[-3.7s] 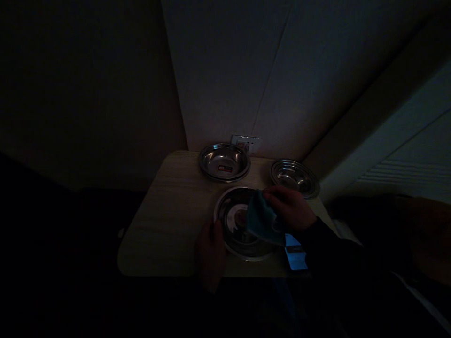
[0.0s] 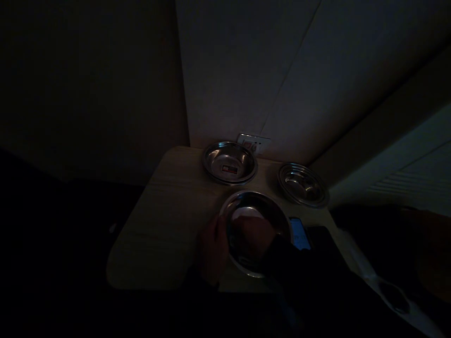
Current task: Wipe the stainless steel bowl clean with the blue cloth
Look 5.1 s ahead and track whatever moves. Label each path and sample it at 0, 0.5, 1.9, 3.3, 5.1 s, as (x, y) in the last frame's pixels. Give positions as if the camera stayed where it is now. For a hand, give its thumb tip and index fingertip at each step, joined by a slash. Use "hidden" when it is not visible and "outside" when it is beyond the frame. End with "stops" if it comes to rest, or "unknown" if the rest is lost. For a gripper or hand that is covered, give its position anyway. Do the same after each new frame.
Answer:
blue cleaning cloth: (238, 246) (238, 241) (239, 236) (237, 227) (242, 220)
right hand: (236, 231)/(234, 228) (237, 226)/(235, 221) (240, 222)/(238, 219) (240, 215)/(238, 211) (245, 200)/(241, 196)

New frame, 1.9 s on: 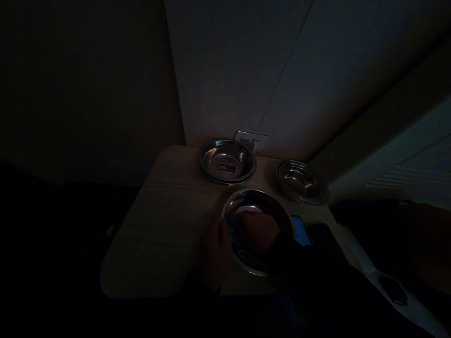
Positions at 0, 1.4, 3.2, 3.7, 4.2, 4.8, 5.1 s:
blue cleaning cloth: (238, 237) (236, 227) (241, 220) (232, 233) (237, 263) (239, 251) (237, 230)
steel bowl with round sticker: (256, 231) (255, 227) hidden hidden (262, 235) (263, 241) (262, 242)
right hand: (239, 223)/(237, 219) (239, 215)/(236, 211) (243, 200)/(239, 195) (230, 222)/(222, 214) (235, 267)/(226, 258) (242, 252)/(236, 248) (243, 221)/(239, 211)

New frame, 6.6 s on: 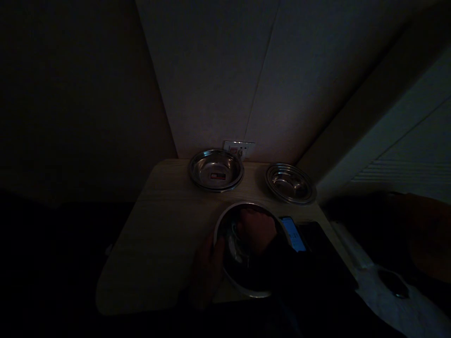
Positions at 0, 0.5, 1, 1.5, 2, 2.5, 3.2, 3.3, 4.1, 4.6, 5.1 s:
blue cleaning cloth: (241, 245) (237, 245) (236, 238) (237, 234) (273, 239) (247, 270) (286, 229) (275, 240) (236, 241) (236, 258) (249, 236)
steel bowl with round sticker: (252, 248) (251, 246) (250, 242) (248, 239) (248, 243) (259, 253) (246, 241) (247, 241) (248, 241) (248, 241) (246, 235)
left hand: (223, 236)/(226, 230) (222, 236)/(227, 233) (222, 236)/(228, 235) (222, 237)/(226, 233) (217, 238)/(219, 238) (219, 230)/(223, 220) (215, 240)/(213, 227) (214, 242)/(210, 230) (215, 233)/(219, 230) (214, 233)/(221, 234) (215, 235)/(218, 234)
right hand: (240, 221)/(240, 220) (236, 221)/(236, 221) (236, 218)/(236, 217) (240, 212)/(239, 212) (270, 223)/(269, 224) (241, 255)/(237, 253) (281, 221)/(272, 211) (276, 230)/(267, 221) (237, 218)/(234, 219) (228, 242)/(226, 240) (244, 215)/(244, 215)

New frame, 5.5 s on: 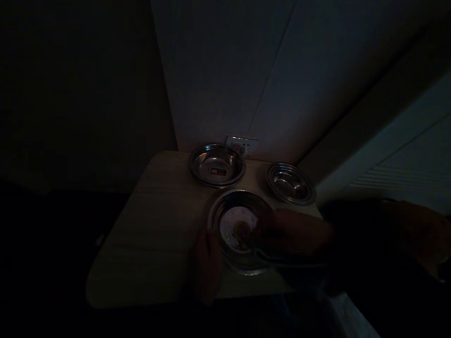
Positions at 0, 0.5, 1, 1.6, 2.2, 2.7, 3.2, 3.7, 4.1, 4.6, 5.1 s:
blue cleaning cloth: (269, 252) (248, 233) (248, 232) (229, 233) (252, 245) (267, 221) (223, 239) (226, 231) (227, 224) (225, 221) (260, 224)
right hand: (262, 238)/(259, 240) (245, 213)/(245, 215) (242, 214)/(240, 215) (225, 221)/(222, 220) (249, 243)/(247, 239) (263, 205)/(257, 200) (215, 232)/(207, 221) (225, 213)/(216, 207) (231, 208)/(225, 203) (221, 205)/(215, 198) (259, 200)/(257, 202)

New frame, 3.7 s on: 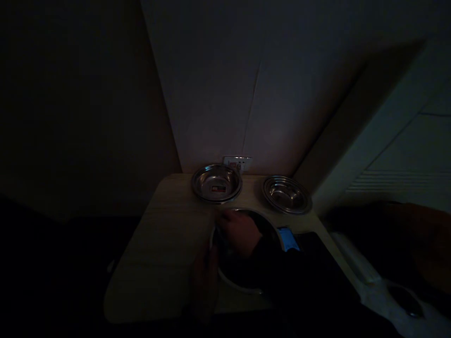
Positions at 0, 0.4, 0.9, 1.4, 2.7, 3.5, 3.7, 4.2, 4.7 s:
blue cleaning cloth: (227, 244) (229, 237) (226, 235) (260, 236) (255, 256) (285, 271) (284, 265) (270, 263) (269, 271)
steel bowl with round sticker: (246, 251) (246, 250) (240, 244) (242, 245) (245, 248) (244, 231) (243, 235) (237, 237) (239, 245)
left hand: (214, 245)/(215, 240) (213, 243)/(215, 236) (212, 242)/(212, 233) (212, 244)/(213, 235) (219, 258)/(216, 244) (210, 248)/(204, 230) (208, 247)/(204, 231) (207, 245)/(203, 236) (208, 245)/(206, 236)
right hand: (225, 227)/(218, 222) (231, 222)/(225, 218) (221, 220)/(216, 214) (256, 212)/(255, 214) (258, 244)/(255, 244) (285, 247)/(274, 239) (288, 245)/(277, 236) (274, 252)/(264, 242) (272, 258)/(262, 250)

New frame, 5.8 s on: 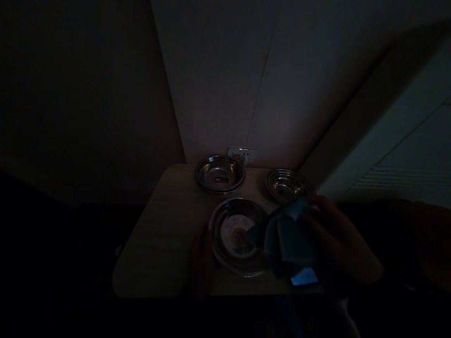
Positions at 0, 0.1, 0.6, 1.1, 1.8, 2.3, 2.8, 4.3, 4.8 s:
blue cleaning cloth: (284, 237) (279, 227) (259, 221) (241, 229) (252, 219) (235, 231) (245, 230) (231, 243) (268, 256)
right hand: (296, 213)/(290, 206) (293, 207)/(289, 196) (262, 211)/(262, 205) (244, 222)/(238, 212) (255, 214)/(250, 198) (231, 224)/(235, 210) (245, 219)/(243, 209) (229, 238)/(224, 235) (270, 237)/(258, 228)

